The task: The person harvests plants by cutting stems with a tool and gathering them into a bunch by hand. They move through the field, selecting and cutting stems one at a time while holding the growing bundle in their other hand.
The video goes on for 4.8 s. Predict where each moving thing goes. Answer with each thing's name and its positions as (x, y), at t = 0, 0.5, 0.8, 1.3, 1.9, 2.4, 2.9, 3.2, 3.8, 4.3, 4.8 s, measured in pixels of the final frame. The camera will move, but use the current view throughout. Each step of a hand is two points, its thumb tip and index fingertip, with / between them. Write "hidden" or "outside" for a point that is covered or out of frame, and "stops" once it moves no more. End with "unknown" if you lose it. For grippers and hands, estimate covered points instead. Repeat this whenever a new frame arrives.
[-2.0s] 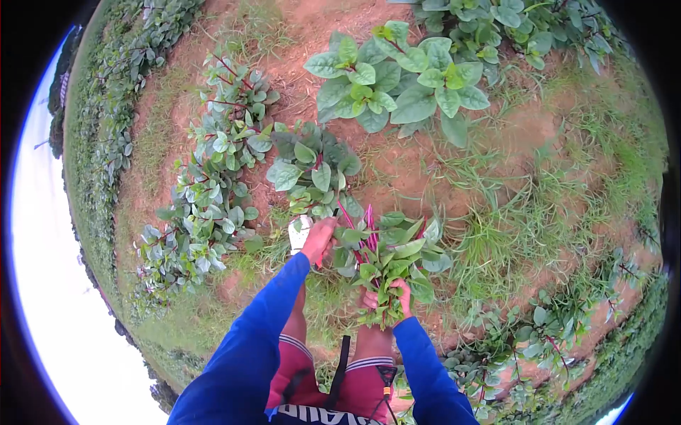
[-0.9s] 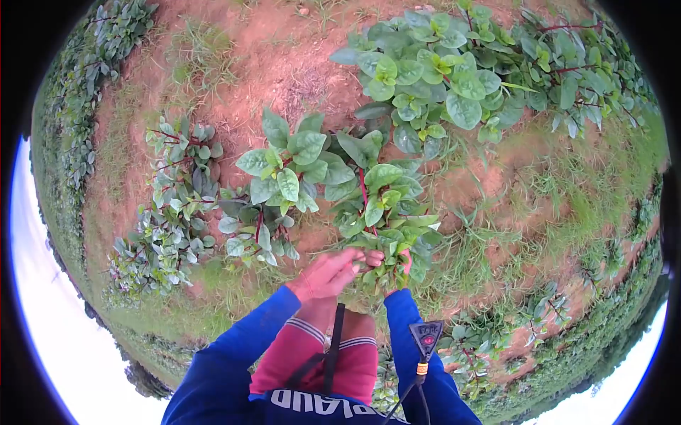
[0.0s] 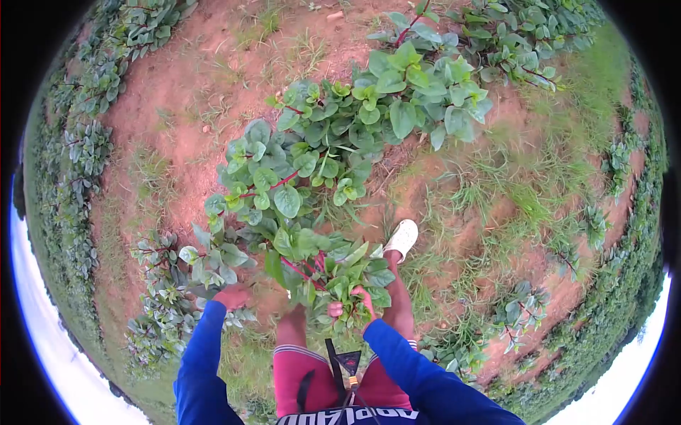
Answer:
bunch of red-stemmed leafy greens: (335, 271) (457, 184) (438, 158) (455, 166) (478, 166) (393, 169) (401, 168) (409, 160) (539, 102) (489, 51) (482, 66)
orange-handled knife: hidden hidden hidden hidden hidden (277, 175) (316, 93) (344, 48) outside (486, 50) (496, 74)
left hand: (254, 290)/(249, 292) (439, 74)/(422, 74) (440, 162)/(433, 159) (407, 102)/(400, 106) (360, 197)/(359, 208) (286, 162)/(285, 166) (331, 183)/(333, 181) (345, 156)/(340, 163) outside (487, 45)/(480, 44) (493, 70)/(484, 71)
right hand: (356, 288)/(340, 288) (470, 189)/(454, 180) (450, 164)/(426, 155) (467, 171)/(454, 166) (492, 169)/(471, 168) (405, 160)/(376, 167) (414, 162)/(386, 170) (426, 158)/(401, 165) (585, 130)/(591, 133) (495, 56)/(482, 52) (487, 68)/(474, 68)

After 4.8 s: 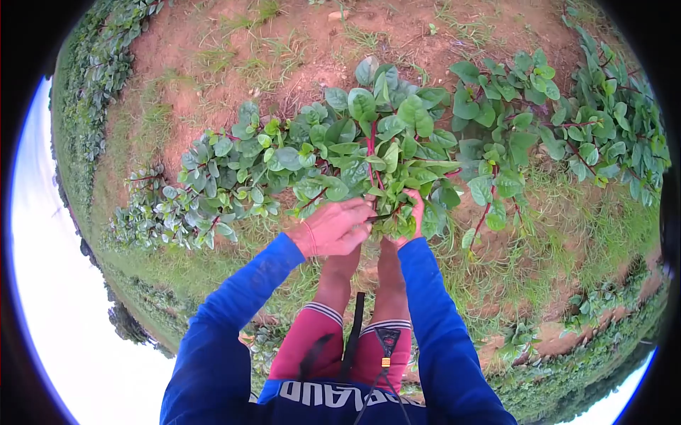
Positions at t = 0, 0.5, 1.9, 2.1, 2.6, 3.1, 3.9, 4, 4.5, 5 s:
bunch of red-stemmed leafy greens: (402, 181) (413, 199) (506, 247) (515, 248) (545, 240) (576, 246) (581, 205) (576, 198) (568, 199) (583, 200)
orange-handled knife: (370, 220) hidden hidden (463, 186) (520, 172) (574, 158) (574, 202) (575, 206) (569, 238) (519, 174)
left hand: (364, 216)/(361, 207) (342, 129)/(333, 126) (507, 185)/(498, 180) (483, 176)/(471, 173) (501, 178)/(492, 185) (598, 137)/(582, 140) (580, 193)/(573, 199) (580, 199)/(574, 201) (570, 235)/(570, 226) (527, 152)/(522, 158)
right hand: (408, 185)/(388, 179) (429, 205)/(404, 191) (511, 252)/(498, 240) (521, 255)/(512, 248) (548, 250)/(540, 245) (585, 258)/(575, 253) (580, 209)/(570, 207) (575, 204)/(565, 201) (572, 205)/(560, 202) (586, 205)/(577, 204)

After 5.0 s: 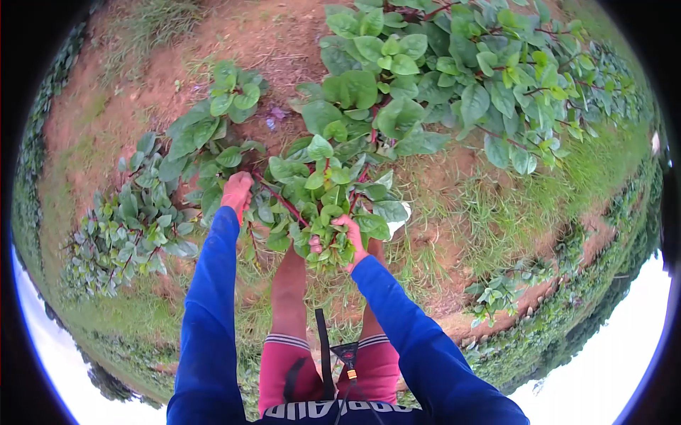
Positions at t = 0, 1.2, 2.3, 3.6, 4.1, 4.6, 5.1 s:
bunch of red-stemmed leafy greens: (332, 210) (477, 190) (484, 193) (467, 96) (468, 117) (478, 107) (452, 85)
orange-handled knife: (245, 204) hidden hidden (453, 80) outside outside (449, 53)
left hand: (251, 176)/(253, 183) (455, 191)/(455, 178) (446, 116)/(435, 117) (448, 70)/(446, 69) (397, 31)/(391, 29) outside (460, 49)/(450, 50)
right hand: (339, 216)/(319, 219) (477, 184)/(462, 178) (493, 196)/(479, 190) (475, 91)/(444, 72) (484, 120)/(455, 101) (492, 110)/(465, 87) (466, 83)/(444, 71)

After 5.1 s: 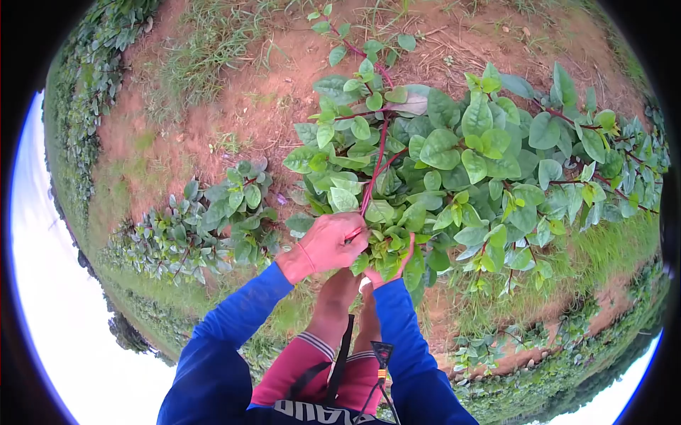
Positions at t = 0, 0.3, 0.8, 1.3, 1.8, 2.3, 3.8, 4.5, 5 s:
bunch of red-stemmed leafy greens: (388, 228) (379, 225) (398, 243) (407, 241) (403, 242) (386, 267) (501, 323) (533, 286) (534, 286)
orange-handled knife: (350, 237) (352, 184) (353, 122) (318, 48) (349, 207) (353, 326) (515, 295) hidden hidden
left hand: (365, 230)/(359, 227) (346, 215)/(344, 217) (356, 119)/(351, 123) (316, 18)/(331, 28) (376, 204)/(377, 191) (359, 319)/(364, 286) (517, 296)/(523, 287) (524, 294)/(523, 288) (525, 228)/(517, 230)
right hand: (405, 225)/(387, 211) (401, 221)/(379, 206) (428, 252)/(397, 229) (445, 278)/(416, 261) (421, 246)/(398, 230) (400, 272)/(369, 258) (500, 327)/(490, 321) (538, 287)/(532, 279) (541, 287)/(532, 281)

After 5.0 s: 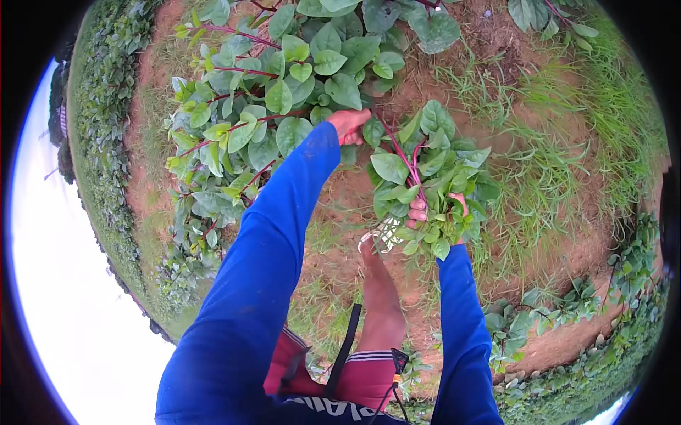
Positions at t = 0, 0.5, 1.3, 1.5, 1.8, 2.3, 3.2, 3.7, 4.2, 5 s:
bunch of red-stemmed leafy greens: (434, 191) (401, 195) (396, 147) (391, 142) (418, 156) (338, 138) (364, 168) (431, 96) (419, 118) (480, 123)
orange-handled knife: hidden (226, 172) (249, 204) (254, 210) (261, 220) (256, 177) (229, 82) (221, 36) (370, 178) (185, 94)
left hand: (369, 119)/(367, 128) (215, 124)/(233, 123) (309, 127)/(316, 132) (329, 110)/(335, 117) (253, 182)/(267, 185) (257, 164)/(254, 164) (257, 138)/(257, 141) outside/(246, 10) (372, 166)/(369, 143) (324, 88)/(324, 102)
right hand: (457, 189)/(421, 184) (429, 188)/(378, 177) (409, 133)/(381, 142) (414, 122)/(383, 133) (442, 140)/(411, 151) (331, 130)/(319, 141) (394, 151)/(354, 160) (441, 96)/(393, 93) (429, 109)/(397, 114) (512, 116)/(471, 120)

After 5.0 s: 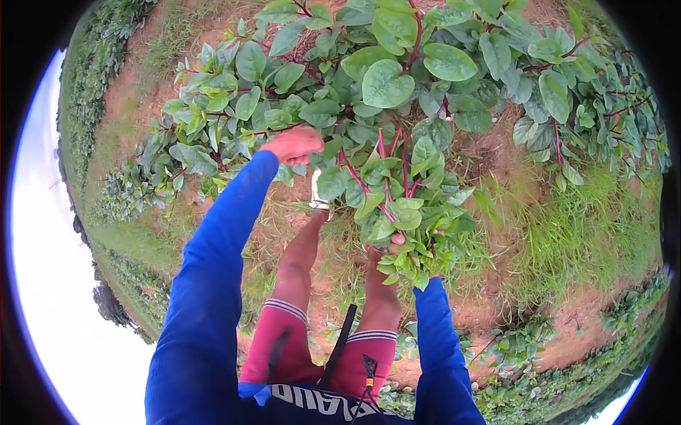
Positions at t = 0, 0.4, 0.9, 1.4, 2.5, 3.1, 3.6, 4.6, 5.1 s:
bunch of red-stemmed leafy greens: (413, 218) (400, 192) (350, 123) (352, 166) (358, 112) (333, 116) (356, 168) (404, 172) (419, 182)
orange-handled knife: (216, 91) (189, 48) (249, 72) (276, 144) (282, 56) (282, 13) outside (368, 217) hidden
left hand: (323, 140)/(318, 145) (196, 26)/(201, 30) (254, 66)/(259, 62) (273, 148)/(285, 135) (298, 44)/(293, 46) (312, 33)/(313, 33) outside (381, 217)/(385, 197) (383, 177)/(391, 168)
right hand: (437, 225)/(408, 212) (413, 197)/(388, 176) (346, 119)/(334, 105) (363, 167)/(348, 152) (368, 111)/(343, 88) (361, 115)/(334, 100) (375, 192)/(350, 172) (426, 199)/(404, 184) (444, 195)/(426, 181)

